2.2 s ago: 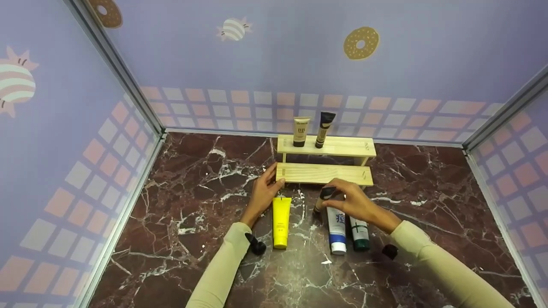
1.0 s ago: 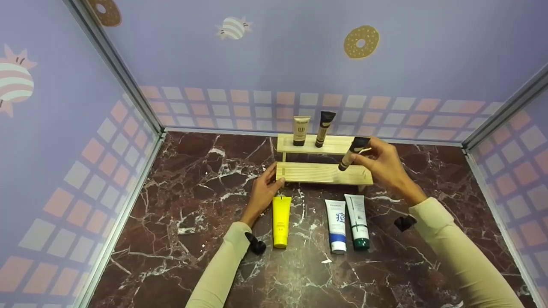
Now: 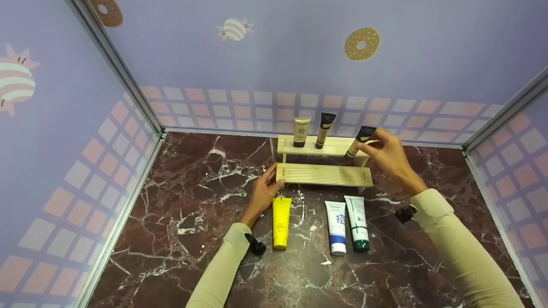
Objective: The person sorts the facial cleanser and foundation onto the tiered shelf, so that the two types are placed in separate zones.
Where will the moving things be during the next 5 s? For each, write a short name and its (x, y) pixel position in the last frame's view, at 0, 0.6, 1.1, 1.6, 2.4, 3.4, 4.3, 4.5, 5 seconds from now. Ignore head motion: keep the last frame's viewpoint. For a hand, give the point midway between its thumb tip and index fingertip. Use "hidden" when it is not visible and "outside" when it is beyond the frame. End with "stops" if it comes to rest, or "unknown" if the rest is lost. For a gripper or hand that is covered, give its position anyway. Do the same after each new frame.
black and beige foundation tube: (359, 142) (357, 136) (353, 133) (352, 132) stops
right hand: (354, 139) (352, 132) (349, 129) (347, 129) (346, 131) (353, 147) (357, 164) (358, 168) (360, 180)

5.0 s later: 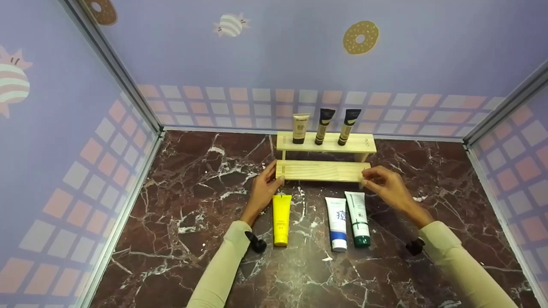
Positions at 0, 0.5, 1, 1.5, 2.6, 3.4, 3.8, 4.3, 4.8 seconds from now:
white tube with green cap: (358, 219) (358, 219) (358, 219) (358, 219) (357, 219) (360, 218) (365, 213) (366, 203) (360, 193)
right hand: (360, 175) (361, 186) (363, 197) (359, 203) (353, 204) (356, 208) (361, 202) (363, 192) (356, 185)

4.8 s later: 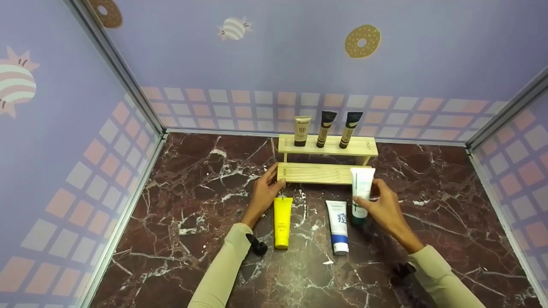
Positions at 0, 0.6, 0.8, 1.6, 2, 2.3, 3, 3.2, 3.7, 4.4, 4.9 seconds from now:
white tube with green cap: (361, 196) (350, 187) (346, 181) (323, 171) (315, 166) (309, 161) (297, 155) stops
right hand: (357, 188) (346, 180) (342, 176) (319, 165) (311, 162) (305, 158) (293, 152) (292, 152) (296, 153) (329, 168) (339, 179)

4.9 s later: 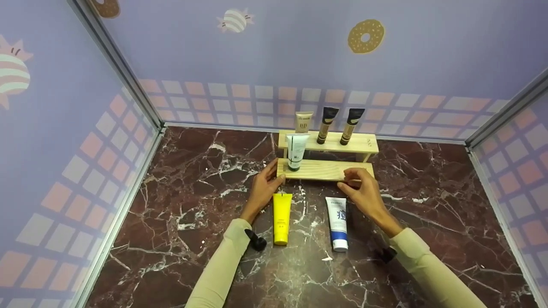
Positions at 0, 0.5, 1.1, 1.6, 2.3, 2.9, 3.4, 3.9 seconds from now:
right hand: (339, 176) (341, 192) (342, 206) (340, 210) (334, 209) (328, 211) stops

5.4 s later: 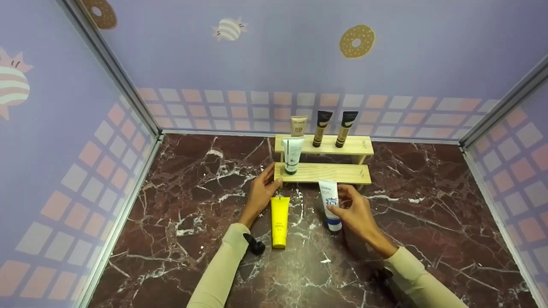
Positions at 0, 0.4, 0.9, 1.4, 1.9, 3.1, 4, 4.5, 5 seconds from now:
white and blue cleanser tube: (331, 205) (332, 193) (333, 176) (331, 165) (325, 159) (321, 157) stops
right hand: (328, 194) (331, 184) (332, 173) (331, 161) (325, 154) (322, 152) (329, 170) (321, 187) (311, 198)

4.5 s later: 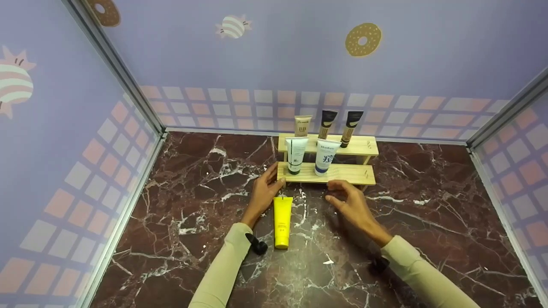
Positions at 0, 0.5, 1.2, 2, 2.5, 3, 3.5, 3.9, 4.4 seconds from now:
yellow cleanser tube: (283, 222) (283, 222) (283, 222) (283, 222) (282, 222) (282, 221) (287, 223) (297, 219) (313, 213)
right hand: (324, 187) (314, 198) (300, 208) (289, 212) (282, 210) (278, 215) (283, 216) (294, 212) (311, 210)

